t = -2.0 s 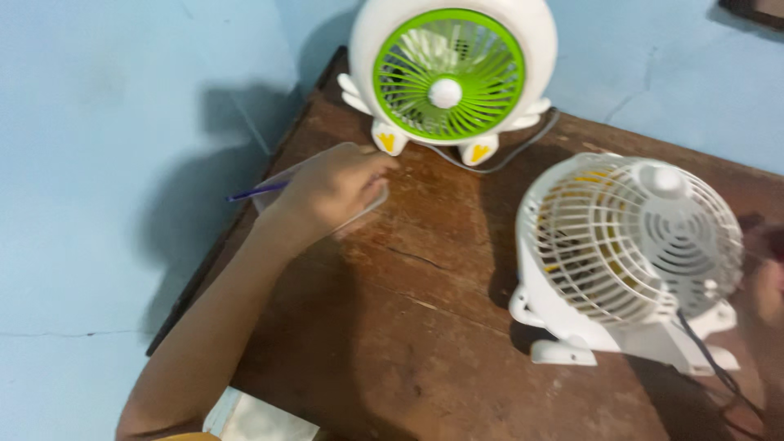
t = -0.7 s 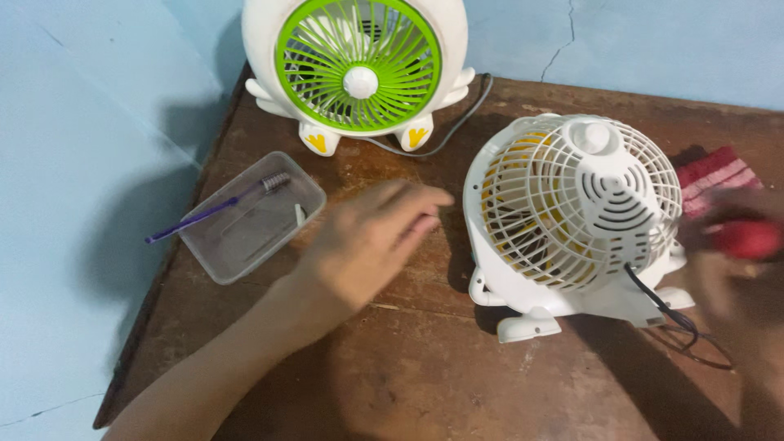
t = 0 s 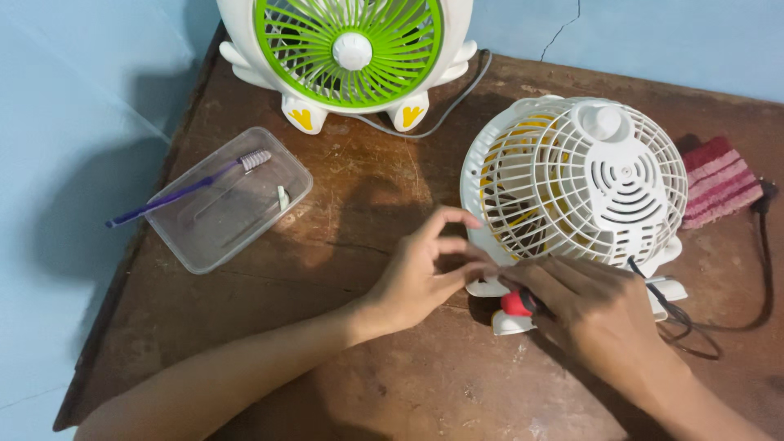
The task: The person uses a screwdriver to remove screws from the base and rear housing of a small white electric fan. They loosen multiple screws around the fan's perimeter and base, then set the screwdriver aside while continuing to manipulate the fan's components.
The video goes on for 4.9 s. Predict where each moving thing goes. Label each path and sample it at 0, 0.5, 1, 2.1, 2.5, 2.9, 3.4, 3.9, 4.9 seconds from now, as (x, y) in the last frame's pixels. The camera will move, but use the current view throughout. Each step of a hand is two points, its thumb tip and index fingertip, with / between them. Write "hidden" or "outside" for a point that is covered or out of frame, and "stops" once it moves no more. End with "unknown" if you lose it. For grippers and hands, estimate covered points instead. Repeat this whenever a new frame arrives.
red and black screwdriver: (539, 301) (502, 294) (496, 292) (555, 266) (711, 300) (587, 247) (559, 263) (561, 268) (538, 254)
left hand: (480, 272)/(472, 231) (477, 311)/(486, 234) (477, 300)/(481, 233) (481, 299)/(477, 274) (482, 298)/(480, 268) (482, 307)/(469, 217) (484, 233)/(509, 193) (485, 235)/(508, 189) (490, 245)/(509, 188)
right hand: (532, 312)/(513, 270) (501, 302)/(482, 264) (493, 304)/(475, 259) (533, 268)/(530, 229) (602, 260)/(617, 220) (584, 271)/(622, 217) (543, 279)/(585, 235) (547, 286)/(590, 241) (516, 275)/(565, 213)

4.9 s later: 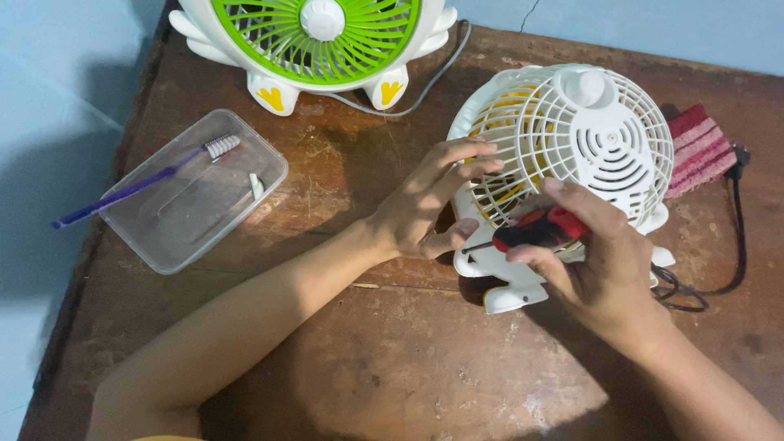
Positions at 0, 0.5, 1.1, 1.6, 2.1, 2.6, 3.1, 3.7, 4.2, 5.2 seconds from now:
white fan with yellow blades: (559, 174) (556, 177) (563, 176) (568, 172) (566, 172) (568, 172) (570, 171) stops
red and black screwdriver: (529, 233) (511, 223) (506, 221) (521, 236) (502, 231) (513, 220) (522, 224) (513, 222) (502, 224) (511, 219)
right hand: (506, 256)/(557, 187) (536, 232)/(546, 195) (535, 230)/(559, 204) (536, 250)/(544, 206) (531, 243)/(525, 218) (553, 233)/(542, 197) (536, 237)/(564, 206) (512, 233)/(529, 204) (517, 226)/(515, 210) (521, 227)/(549, 198)

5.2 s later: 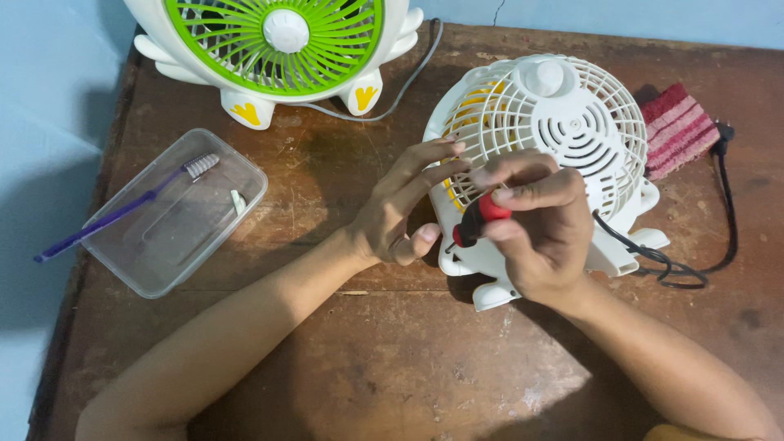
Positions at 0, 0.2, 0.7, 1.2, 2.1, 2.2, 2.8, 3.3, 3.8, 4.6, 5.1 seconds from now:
white fan with yellow blades: (535, 167) (537, 168) (538, 167) (541, 168) (541, 168) (541, 169) (541, 171) (542, 169) (539, 168) (543, 171) (549, 177)
left hand: (437, 230)/(460, 163) (436, 227)/(460, 161) (437, 226)/(460, 161) (438, 224)/(462, 158) (437, 221)/(460, 161) (437, 221)/(460, 161) (437, 221)/(459, 159) (437, 221)/(458, 162) (436, 216)/(460, 162) (437, 200)/(461, 159) (440, 202)/(465, 160)
right hand: (486, 225)/(512, 194) (488, 222)/(512, 196) (477, 223)/(494, 200) (487, 215)/(498, 194) (480, 211)/(490, 197) (490, 212)/(495, 198) (498, 208)/(500, 192) (493, 215)/(501, 194) (496, 212)/(504, 194) (491, 214)/(504, 192) (485, 225)/(494, 196)

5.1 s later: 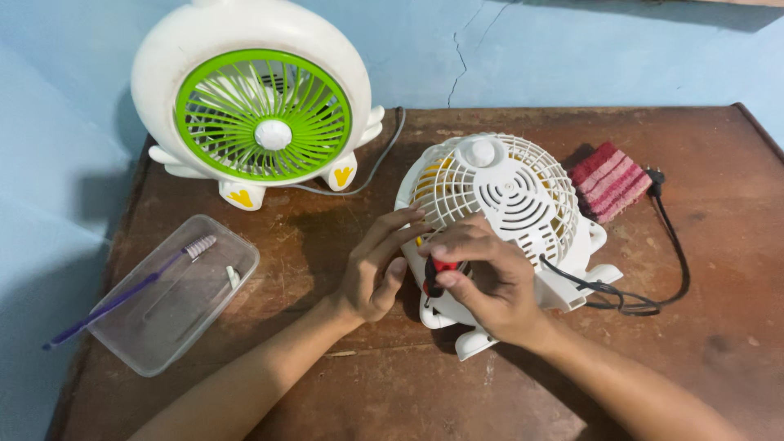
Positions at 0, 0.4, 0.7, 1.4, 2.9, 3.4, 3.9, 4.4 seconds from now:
white fan with yellow blades: (489, 233) (493, 232) (488, 235) (506, 219) (484, 225) (484, 219) (447, 217) (462, 214)
red and black screwdriver: (437, 269) (493, 245) (675, 108) (613, 153) (596, 167) (303, 244) (218, 240) (209, 244)
left hand: (402, 262)/(423, 223) (407, 231)/(391, 194) (407, 226)/(407, 204) (406, 213)/(413, 175) (404, 217)/(394, 173) (400, 228)/(394, 201) (390, 209)/(379, 178) (397, 209)/(378, 177)
right hand: (441, 278)/(443, 254) (501, 227)/(501, 187) (671, 70)/(677, 41) (557, 194)/(582, 153) (522, 173)/(550, 119) (246, 269)/(228, 247) (186, 266)/(184, 263) (183, 265)/(192, 264)

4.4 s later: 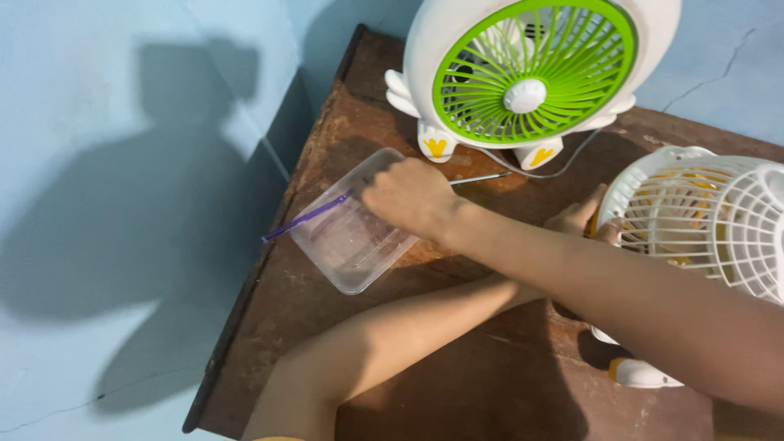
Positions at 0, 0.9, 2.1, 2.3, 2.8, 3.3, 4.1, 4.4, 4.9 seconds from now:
white fan with yellow blades: (710, 260) (723, 276) outside outside outside outside outside stops
red and black screwdriver: (416, 189) (471, 225) outside outside outside outside outside outside outside
left hand: (620, 223)/(601, 181) (618, 232)/(611, 194) outside outside outside outside outside outside outside
right hand: (389, 200)/(393, 201) (433, 236)/(432, 226) outside outside outside outside outside outside outside

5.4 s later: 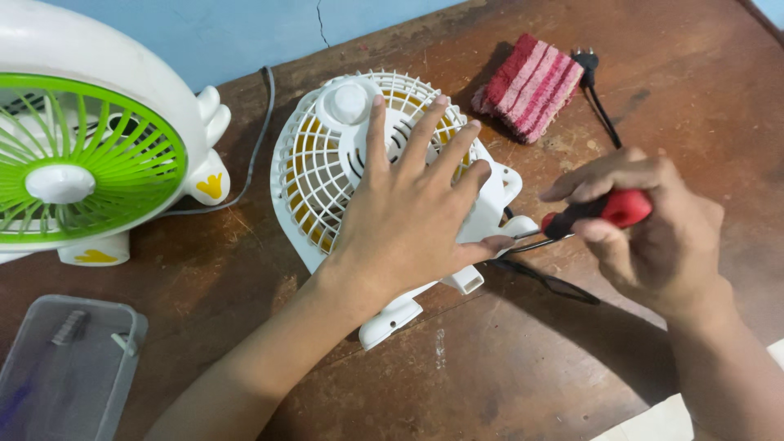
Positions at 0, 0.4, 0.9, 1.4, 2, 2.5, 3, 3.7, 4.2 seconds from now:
white fan with yellow blades: (385, 194) (381, 197) (387, 204) (386, 210) (387, 214) (383, 181) (380, 172) stops
red and black screwdriver: (588, 216) (555, 233) (559, 218) (563, 220) (565, 213) (542, 184) (544, 167) (551, 175) (550, 182)
left hand: (509, 258)/(476, 169) (515, 255)/(478, 164) (511, 256)/(479, 167) (508, 256)/(478, 166) (509, 250)/(471, 178) (494, 207)/(454, 155) (487, 194)/(455, 144) (490, 192)/(464, 137) (491, 194)/(466, 137)
right hand: (575, 219)/(597, 192) (528, 245)/(543, 215) (533, 237)/(544, 197) (600, 227)/(594, 193) (608, 205)/(596, 189) (577, 166)/(565, 154) (583, 148)/(571, 137) (560, 175)/(576, 158) (549, 178)/(571, 157)

